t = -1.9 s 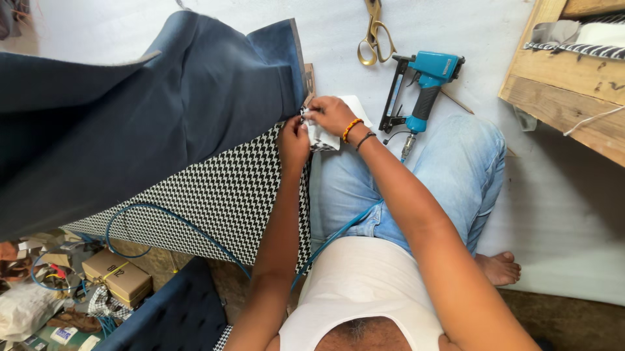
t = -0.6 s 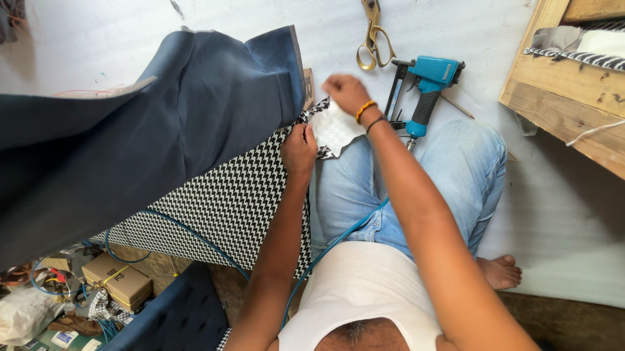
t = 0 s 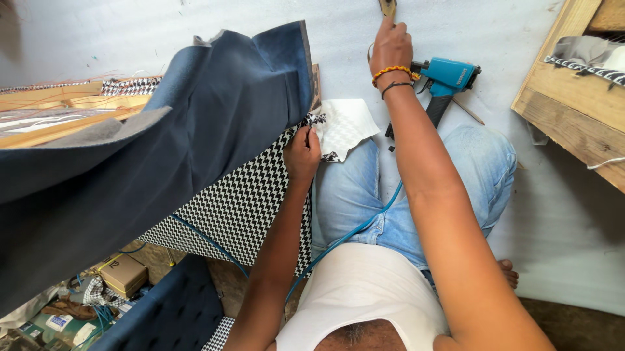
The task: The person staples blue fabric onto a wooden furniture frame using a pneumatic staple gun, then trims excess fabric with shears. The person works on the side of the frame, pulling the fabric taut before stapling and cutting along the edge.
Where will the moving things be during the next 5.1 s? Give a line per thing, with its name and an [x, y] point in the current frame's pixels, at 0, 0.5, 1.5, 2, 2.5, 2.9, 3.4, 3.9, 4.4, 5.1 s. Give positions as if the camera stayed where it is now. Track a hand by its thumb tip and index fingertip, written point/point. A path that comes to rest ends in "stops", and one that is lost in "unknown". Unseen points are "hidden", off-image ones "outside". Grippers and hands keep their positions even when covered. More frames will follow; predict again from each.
gold-handled shears: [389, 12] [382, 105] [345, 191] [344, 192] [342, 194] [340, 195] [358, 188] [322, 87] [323, 61] [354, 185]
houndstooth fabric with white backing: [340, 127] [339, 128] [340, 130] [339, 133] [338, 133] [338, 133] [333, 135] [328, 144] [331, 138] [342, 132]
left hand: [313, 127]/[311, 125] [307, 130]/[308, 128] [307, 133]/[309, 132] [308, 134]/[310, 131] [307, 133]/[309, 131] [306, 132]/[308, 130] [303, 130]/[305, 126] [307, 126]/[309, 120] [306, 128]/[306, 124] [308, 143]/[306, 141]
right hand: [378, 31]/[390, 6] [381, 122]/[381, 136] [352, 205]/[359, 223] [348, 207]/[357, 224] [346, 207]/[355, 224] [345, 207]/[352, 226] [344, 212]/[356, 211] [308, 127]/[316, 114] [309, 98]/[314, 88] [362, 206]/[365, 215]

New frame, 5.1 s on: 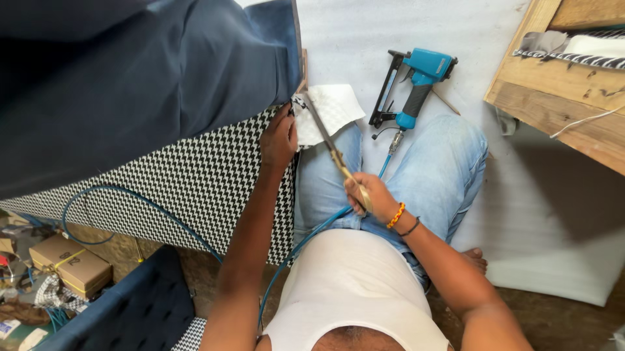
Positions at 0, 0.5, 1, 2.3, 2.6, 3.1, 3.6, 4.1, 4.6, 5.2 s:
gold-handled shears: [339, 161] [335, 167] [336, 163] [342, 157] [341, 157] [346, 158] [358, 28] stops
houndstooth fabric with white backing: [328, 111] [326, 113] [327, 114] [327, 113] [327, 113] [327, 112] [324, 113] [315, 125] [314, 123] [317, 128]
right hand: [346, 181]/[348, 193] [339, 181]/[345, 197] [339, 182]/[345, 194] [340, 177]/[355, 188] [339, 177]/[356, 187] [344, 178]/[360, 186] [337, 47]/[356, 54] [298, 98]/[301, 76] [300, 63]/[297, 61] [313, 79]/[311, 79]

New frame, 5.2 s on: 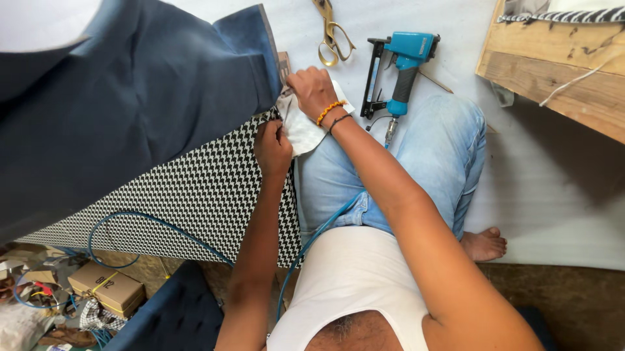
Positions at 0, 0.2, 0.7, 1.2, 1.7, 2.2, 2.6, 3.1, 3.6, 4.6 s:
teal pneumatic staple gun: [401, 65] [401, 65] [401, 65] [401, 65] [401, 65] [401, 65] [401, 65] [401, 62] [402, 62] [314, 101]
dark blue fabric: [137, 102] [137, 102] [137, 102] [137, 102] [143, 102] [160, 97] [158, 99] [149, 105] [147, 104] [140, 114]
houndstooth fabric with white backing: [307, 129] [304, 128] [312, 128] [321, 108] [318, 105] [318, 104] [317, 103] [331, 107] stops
left hand: [281, 130]/[280, 124] [283, 128]/[280, 123] [290, 127]/[285, 121] [303, 130]/[299, 122] [282, 77]/[281, 78] [278, 77]/[281, 77] [281, 70]/[281, 75] [280, 67]/[282, 70] [284, 62]/[286, 61] [281, 51]/[288, 52]
right hand: [291, 82]/[289, 83] [286, 79]/[285, 78] [284, 108]/[279, 102] [282, 108]/[283, 102] [284, 130]/[280, 124] [287, 130]/[280, 119] [290, 132]/[283, 124] [388, 85]/[402, 67] [393, 70]/[420, 55] [308, 111]/[306, 109]

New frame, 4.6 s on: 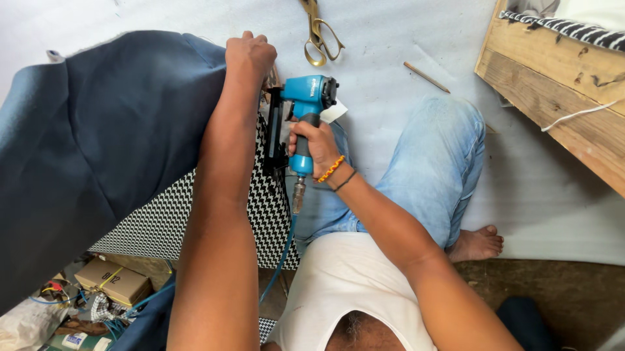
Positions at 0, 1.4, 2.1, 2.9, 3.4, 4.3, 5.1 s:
teal pneumatic staple gun: [301, 112] [302, 103] [295, 85] [395, 70] stops
dark blue fabric: [112, 141] [116, 154] [114, 153] [66, 168] stops
houndstooth fabric with white backing: [330, 113] [330, 113] [330, 113] [330, 113] [299, 122] [296, 83] [308, 96]
left hand: [263, 56]/[271, 56] [252, 47]/[244, 30] [248, 49]/[238, 32] [262, 169]/[256, 152] [261, 147]/[258, 124] [270, 121]/[260, 106] [302, 106]/[297, 103]
right hand: [294, 126]/[292, 122] [299, 114]/[295, 111] [289, 90]/[288, 92] [384, 85]/[410, 77] [280, 178]/[286, 153] [283, 62]/[295, 50] [317, 100]/[317, 89]

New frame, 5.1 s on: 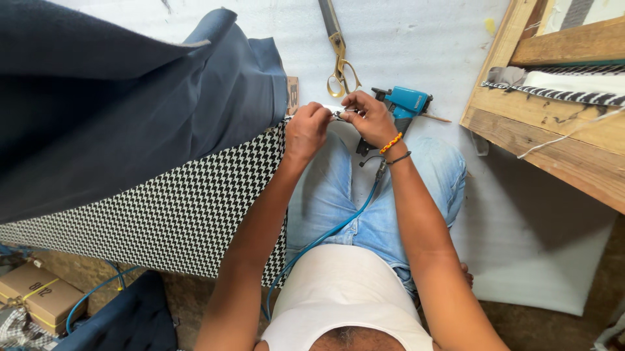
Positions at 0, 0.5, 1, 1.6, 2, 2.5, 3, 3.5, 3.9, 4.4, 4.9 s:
houndstooth fabric with white backing: [332, 113] [336, 117] [332, 120] [318, 137] [315, 140] [317, 135] [315, 130] [316, 133] [319, 135] [313, 131] [313, 132]
left hand: [332, 116]/[328, 113] [334, 116]/[330, 107] [309, 103]/[309, 87] [311, 158]/[292, 149] [293, 148]/[287, 147] [295, 136]/[296, 135] [296, 139]/[297, 135] [305, 147]/[301, 138] [307, 154]/[302, 143] stops
right hand: [343, 115]/[345, 106] [347, 116]/[349, 108] [346, 122]/[349, 114] [317, 187]/[308, 178] [308, 190]/[300, 182] [319, 188]/[310, 181] [302, 145]/[305, 144] [331, 145]/[330, 154] [339, 165]/[339, 159] [311, 147]/[313, 147] [311, 159]/[310, 156]

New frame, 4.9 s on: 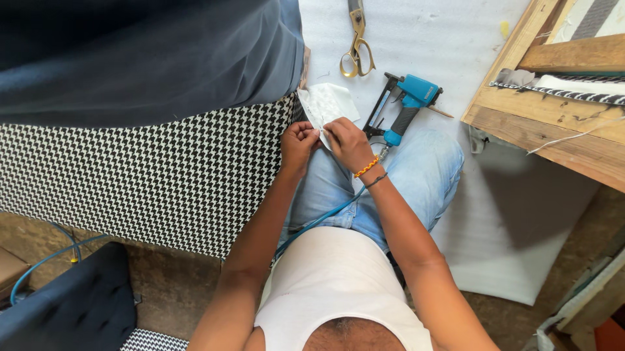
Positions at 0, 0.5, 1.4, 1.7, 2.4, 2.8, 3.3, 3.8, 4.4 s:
houndstooth fabric with white backing: [326, 107] [326, 107] [326, 106] [326, 106] [329, 113] [319, 111] [315, 109] [315, 104] [313, 102]
left hand: [319, 127]/[316, 121] [318, 128]/[316, 123] [319, 127]/[315, 120] [321, 127]/[316, 119] [324, 127]/[316, 116] [321, 133]/[313, 110] [320, 136]/[314, 111] [320, 134]/[314, 108] [320, 135]/[312, 106]
right hand: [327, 133]/[327, 129] [328, 130]/[328, 126] [324, 131]/[325, 127] [322, 131]/[326, 128] [402, 81]/[414, 60] [325, 110]/[324, 105] [319, 109]/[320, 105] [316, 112]/[316, 109] [314, 111]/[312, 106]

